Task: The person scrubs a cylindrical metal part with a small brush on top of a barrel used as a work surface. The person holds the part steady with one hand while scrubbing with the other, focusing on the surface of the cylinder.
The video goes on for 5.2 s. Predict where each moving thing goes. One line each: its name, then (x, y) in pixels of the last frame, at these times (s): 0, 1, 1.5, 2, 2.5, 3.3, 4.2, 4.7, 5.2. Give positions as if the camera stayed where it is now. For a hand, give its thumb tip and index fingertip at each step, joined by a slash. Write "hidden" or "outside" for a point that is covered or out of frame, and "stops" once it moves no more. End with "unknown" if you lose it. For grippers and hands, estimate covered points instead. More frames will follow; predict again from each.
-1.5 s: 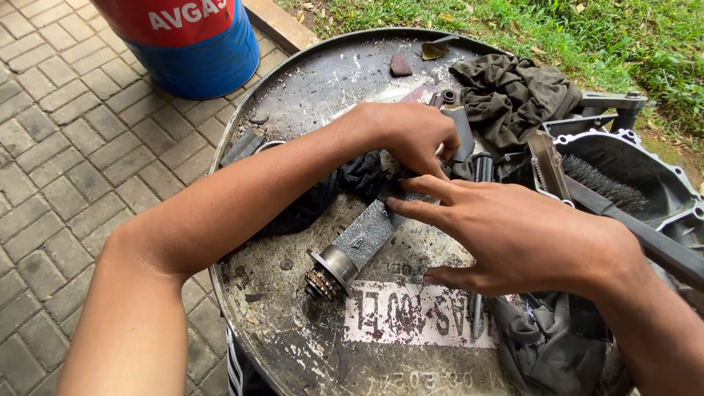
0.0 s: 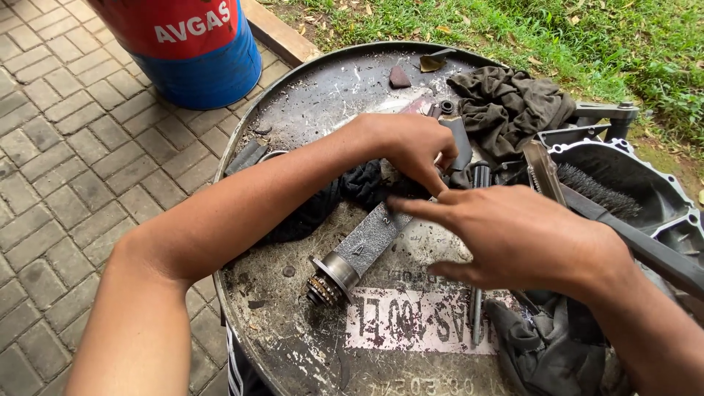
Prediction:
small dark sandpaper piece: (393, 202) (383, 205) (402, 195) (373, 222) (394, 202) (377, 211) (371, 224) (381, 204) (373, 220)
right hand: (430, 276)/(386, 197) (424, 283)/(382, 206) (442, 260)/(402, 194) (419, 298)/(369, 224) (430, 274)/(384, 198) (427, 282)/(373, 216) (426, 301)/(369, 230) (428, 270)/(377, 209) (428, 291)/(372, 223)

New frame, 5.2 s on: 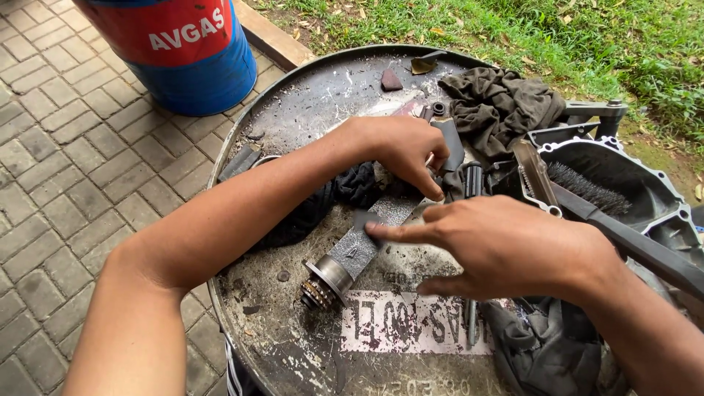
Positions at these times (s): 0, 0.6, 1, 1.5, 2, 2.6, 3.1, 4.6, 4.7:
small dark sandpaper piece: (365, 223) (389, 205) (375, 213) (396, 203) (387, 211) (384, 216) (393, 207) (380, 205) (366, 223)
left hand: (439, 199)/(425, 178) (440, 198)/(424, 180) (440, 198)/(424, 179) (429, 183)/(422, 176) (431, 187)/(427, 177) (440, 198)/(428, 178) (434, 189)/(421, 180) (442, 200)/(424, 180) (439, 198)/(426, 179)
right hand: (421, 293)/(364, 226) (424, 270)/(382, 204) (419, 287)/(371, 218) (413, 269)/(392, 211) (410, 291)/(389, 214) (412, 300)/(392, 221) (421, 289)/(397, 208) (428, 269)/(383, 201) (419, 299)/(367, 223)

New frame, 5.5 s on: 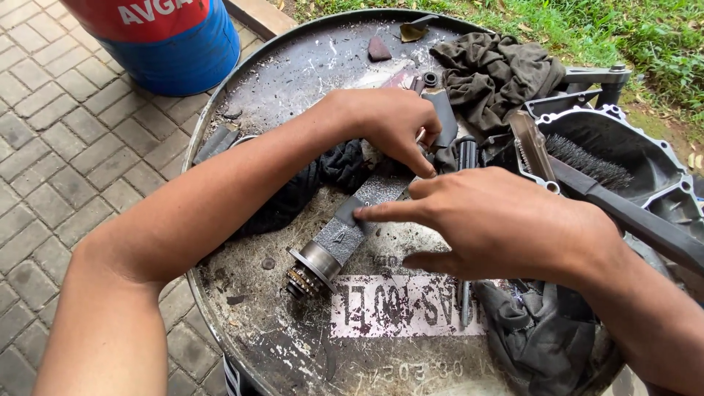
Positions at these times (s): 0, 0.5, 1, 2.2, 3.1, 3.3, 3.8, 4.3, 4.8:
small dark sandpaper piece: (351, 211) (380, 182) (382, 183) (371, 178) (357, 175) (360, 178) (357, 179) (359, 184) (359, 189)
left hand: (431, 176)/(415, 158) (420, 175)/(418, 154) (419, 173)/(419, 152) (431, 185)/(398, 136) (423, 174)/(396, 134) (395, 150)/(389, 139) (400, 158)/(388, 147) (401, 161)/(395, 143) (411, 137)/(409, 131)
right hand: (407, 270)/(355, 209) (411, 255)/(389, 189) (412, 256)/(387, 187) (407, 276)/(380, 180) (410, 271)/(365, 175) (401, 260)/(372, 181) (399, 277)/(367, 195) (396, 270)/(369, 187) (388, 264)/(365, 201)

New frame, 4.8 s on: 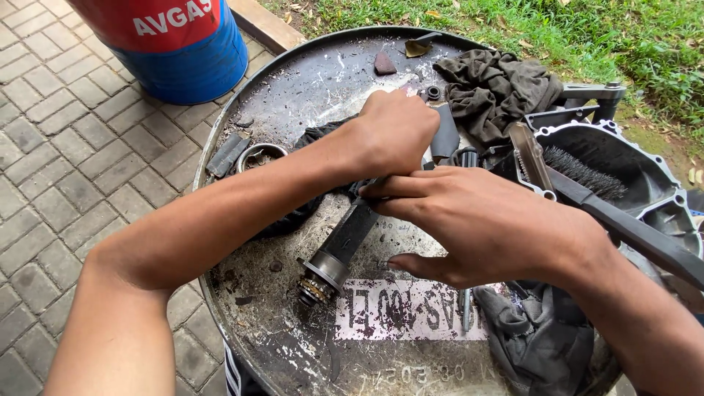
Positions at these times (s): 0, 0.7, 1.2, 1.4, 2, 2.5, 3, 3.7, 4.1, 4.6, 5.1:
small dark sandpaper piece: (365, 196) (348, 209) (364, 211) (367, 214) (366, 214) (357, 216) (371, 223) (374, 223) (374, 222) (367, 226) (379, 227)
left hand: (414, 148)/(412, 143) (409, 152)/(411, 154) (419, 176)/(416, 151) (431, 163)/(432, 161) (409, 163)/(408, 162) (401, 146)/(406, 155) (419, 179)/(404, 152) (432, 179)/(404, 159) (424, 165)/(421, 150) (436, 165)/(410, 151) (427, 166)/(412, 179)
right hand: (392, 268)/(371, 208) (402, 307)/(353, 215) (404, 293)/(369, 228) (404, 290)/(389, 242) (401, 283)/(370, 227) (405, 295)/(356, 221) (409, 298)/(375, 237) (420, 294)/(376, 236) (409, 291)/(368, 235) (396, 291)/(363, 236) (403, 289)/(381, 248)

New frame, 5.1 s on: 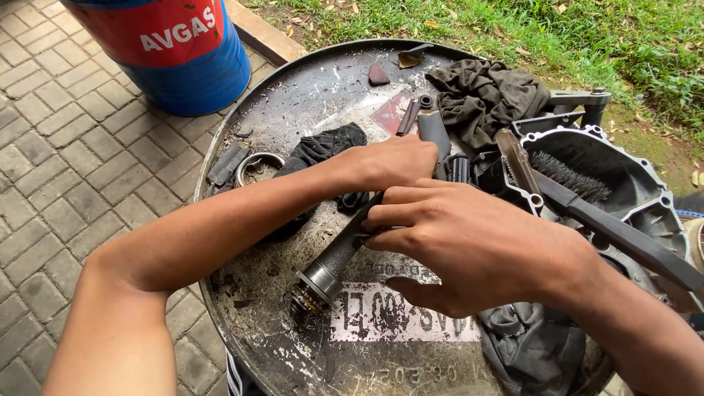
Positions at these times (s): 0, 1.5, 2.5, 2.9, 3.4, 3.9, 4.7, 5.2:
small dark sandpaper piece: (367, 231) (352, 242) (351, 236) (363, 243) (369, 246) (367, 251) (368, 249) (363, 247)
left hand: (418, 173)/(403, 185) (436, 167)/(403, 175) (435, 160)/(400, 173) (414, 152)/(401, 173) (420, 155)/(399, 170) (417, 147)/(408, 165) (416, 145)/(405, 166) (425, 154)/(408, 156)
right hand: (390, 290)/(370, 251) (386, 299)/(350, 259) (382, 244)/(347, 231) (376, 248)/(370, 245) (378, 250)/(402, 252) (376, 254)/(374, 247) (378, 252)/(377, 247) (372, 253)/(356, 241)

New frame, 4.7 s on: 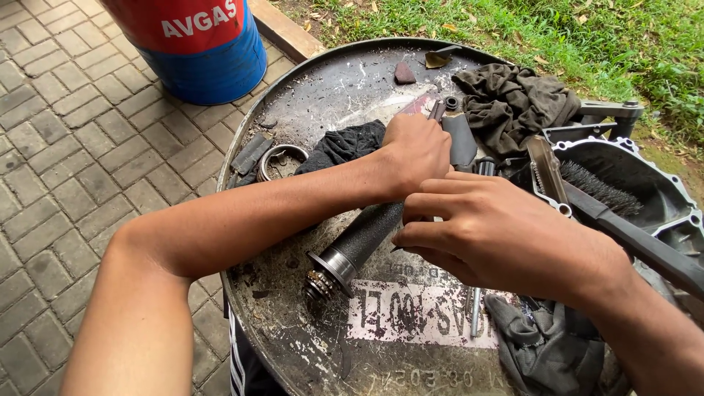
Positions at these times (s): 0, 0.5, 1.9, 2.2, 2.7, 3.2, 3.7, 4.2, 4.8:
small dark sandpaper piece: (397, 247) (394, 245) (396, 234) (397, 233) (396, 233) (392, 230) (390, 226) (393, 206) (380, 215)
left hand: (442, 147)/(427, 167) (449, 156)/(430, 157) (453, 156)/(429, 160) (452, 155)/(429, 162) (453, 156)/(432, 159) (449, 153)/(433, 158) (446, 150)/(433, 158) (441, 138)/(433, 158) (437, 135)/(424, 161)
right hand: (407, 251)/(407, 246) (403, 252)/(386, 238) (401, 250)/(402, 242) (403, 248)/(415, 247) (400, 252)/(408, 248) (397, 246)/(398, 235) (396, 242)/(388, 226) (397, 227)/(403, 231) (398, 250)/(383, 224)

